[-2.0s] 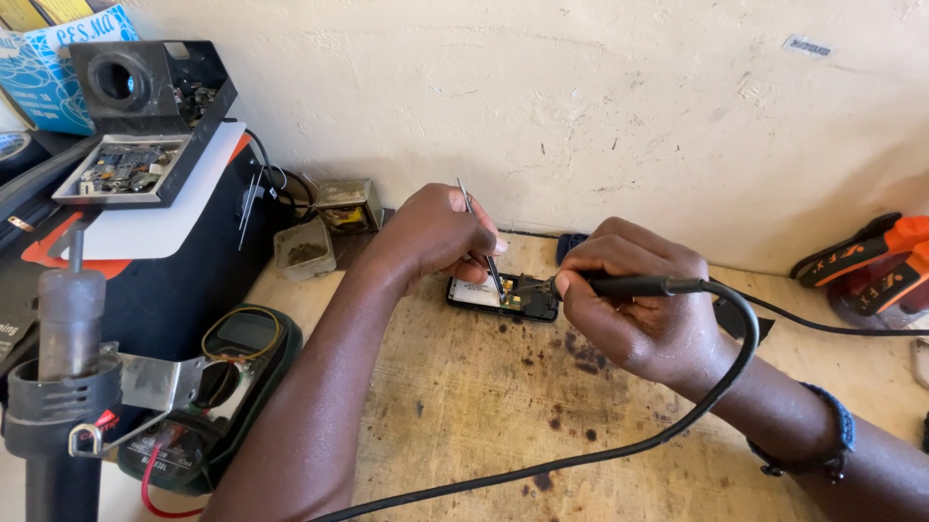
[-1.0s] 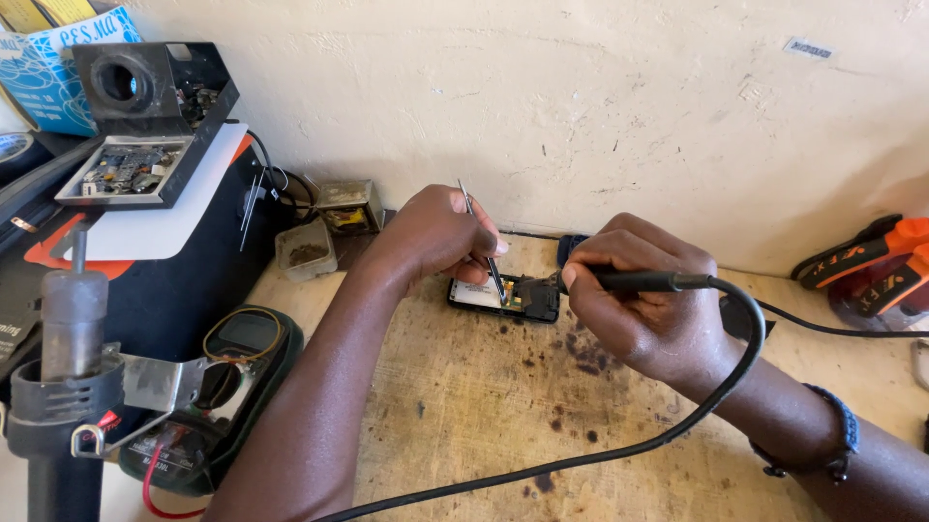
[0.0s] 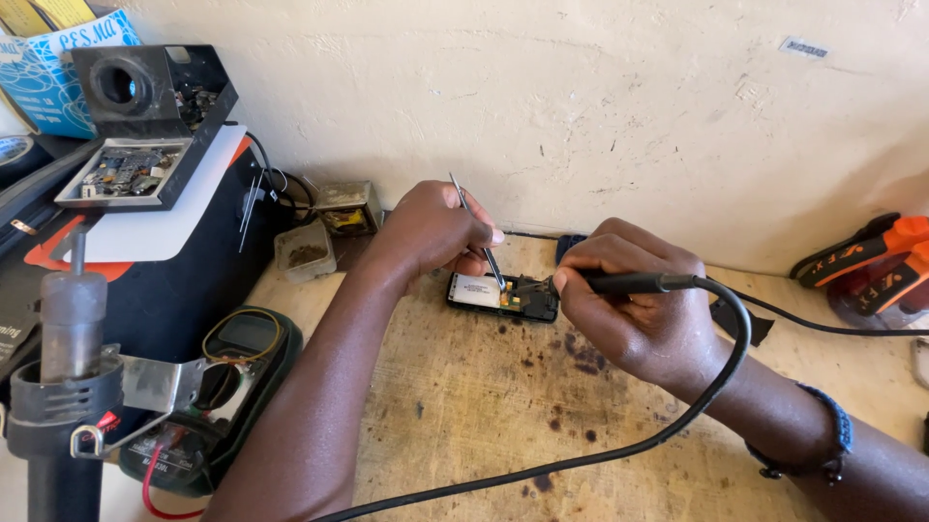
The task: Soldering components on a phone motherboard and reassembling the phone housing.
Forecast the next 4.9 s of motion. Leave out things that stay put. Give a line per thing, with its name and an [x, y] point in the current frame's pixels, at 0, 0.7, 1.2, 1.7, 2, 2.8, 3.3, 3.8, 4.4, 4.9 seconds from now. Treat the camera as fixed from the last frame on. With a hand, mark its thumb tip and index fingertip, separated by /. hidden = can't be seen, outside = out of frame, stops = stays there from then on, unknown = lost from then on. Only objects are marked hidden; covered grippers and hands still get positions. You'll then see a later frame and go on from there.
black soldering iron: [620, 284] [624, 279] [619, 284] [618, 286] [622, 283] [635, 267] [639, 61] outside [42, 60] [45, 79]
metal tweezers: [478, 232] [478, 233] [477, 232] [477, 232] [476, 232] [474, 224] [477, 195] [479, 173] [481, 153] [468, 171]
left hand: [482, 238]/[491, 232] [481, 237]/[490, 232] [483, 239]/[492, 231] [481, 239]/[492, 232] [480, 239]/[491, 232] [488, 228]/[485, 223] [487, 198]/[487, 193] [473, 195]/[475, 194] [470, 206]/[476, 207] [452, 195]/[460, 202]
right hand: [567, 266]/[556, 268] [572, 265]/[560, 263] [569, 269]/[556, 272] [567, 268]/[555, 273] [572, 269]/[560, 271] [587, 248]/[582, 262] [599, 35]/[591, 64] outside [50, 95]/[102, 73] [299, 108]/[267, 78]

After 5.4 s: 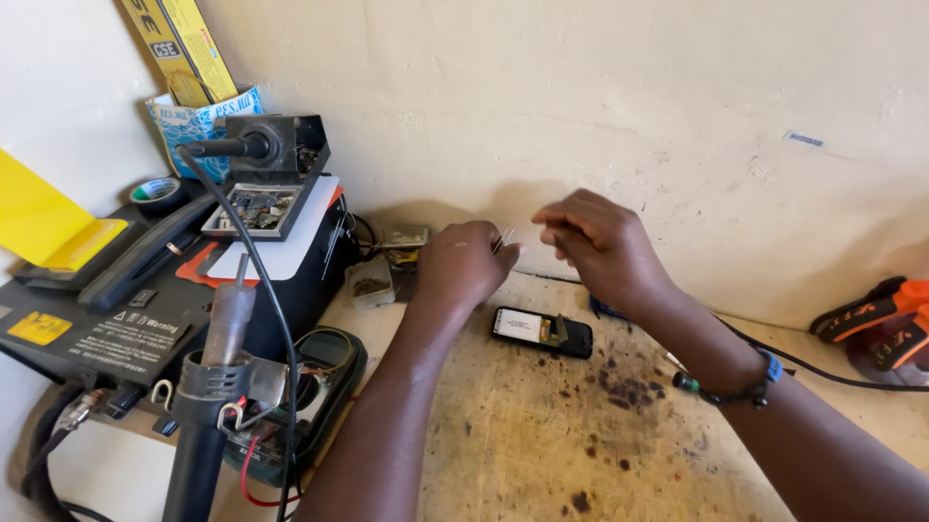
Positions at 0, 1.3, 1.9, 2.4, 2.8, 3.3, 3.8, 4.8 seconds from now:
opened phone body with motherboard and screen: [541, 332] [541, 332] [553, 282] [561, 276] stops
left hand: [520, 246]/[500, 255] [557, 263]/[549, 277] [564, 195]/[583, 279] [573, 199]/[587, 263] [594, 253]/[591, 262] [585, 259]/[589, 260] [580, 260]/[588, 256] [580, 256]/[587, 243]
right hand: [544, 230]/[536, 219] [569, 353]/[550, 296] [590, 290]/[585, 254] [600, 282]/[580, 258] [624, 279]/[586, 267] [607, 280]/[582, 273] [612, 280]/[591, 272] [561, 312]/[580, 283]

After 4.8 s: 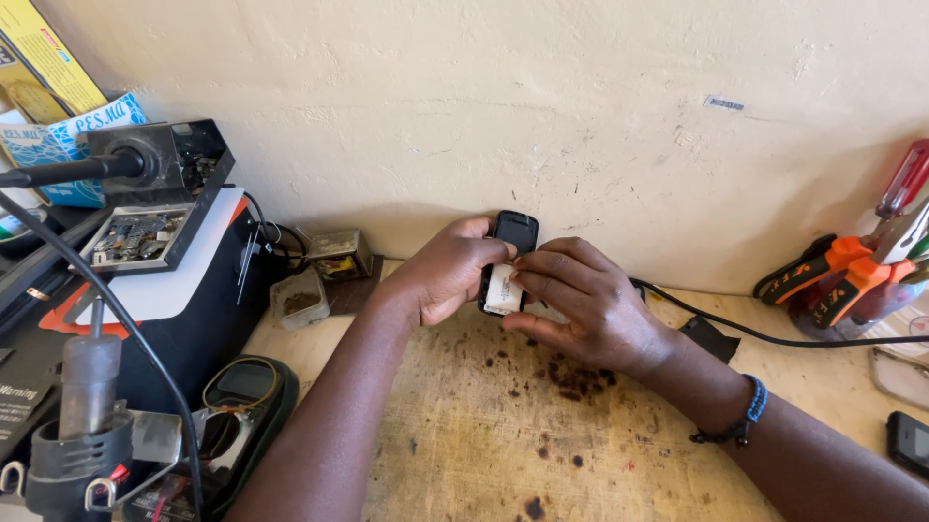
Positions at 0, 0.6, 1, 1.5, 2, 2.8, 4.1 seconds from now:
opened phone body with motherboard and screen: [508, 264] [506, 273] [520, 296] [516, 290] [512, 287] [511, 282] [502, 263]
left hand: [515, 249]/[524, 233] [499, 190]/[529, 233] [522, 204]/[559, 279] [516, 202]/[553, 264] [542, 190]/[539, 232] [543, 219]/[550, 250] [470, 189]/[525, 232]
right hand: [496, 312]/[513, 280] [510, 302]/[517, 286] [539, 257]/[540, 254] [537, 263]/[539, 248] [524, 280]/[524, 262] [526, 275]/[519, 256] [603, 317]/[605, 286]

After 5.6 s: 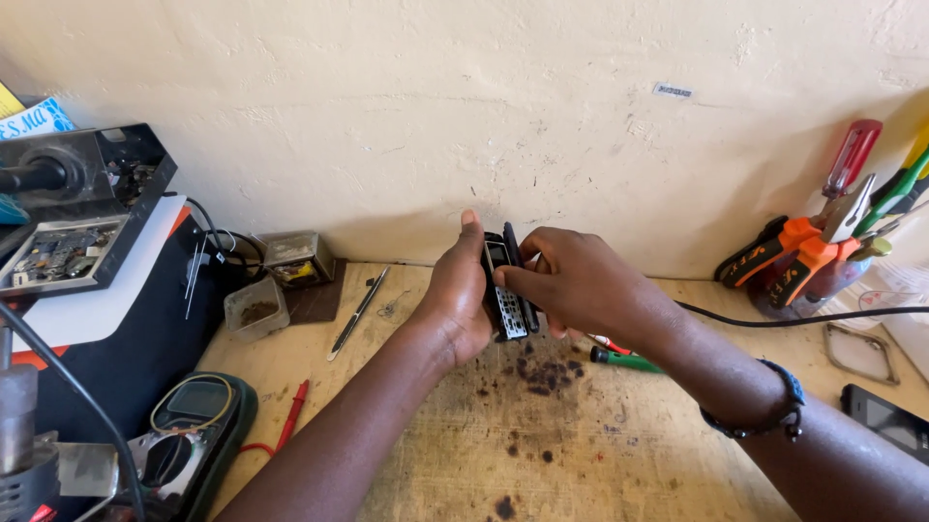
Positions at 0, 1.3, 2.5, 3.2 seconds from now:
opened phone body with motherboard and screen: [507, 287] [485, 284] [490, 277] [476, 268]
phone front cover with keypad: [521, 276] [495, 273] [497, 272] [561, 246]
left hand: [461, 210]/[514, 241] [443, 207]/[504, 237] [441, 203]/[503, 236] [432, 196]/[499, 231]
right hand: [511, 274]/[525, 269] [494, 320]/[508, 275] [492, 309]/[511, 272] [581, 263]/[585, 269]

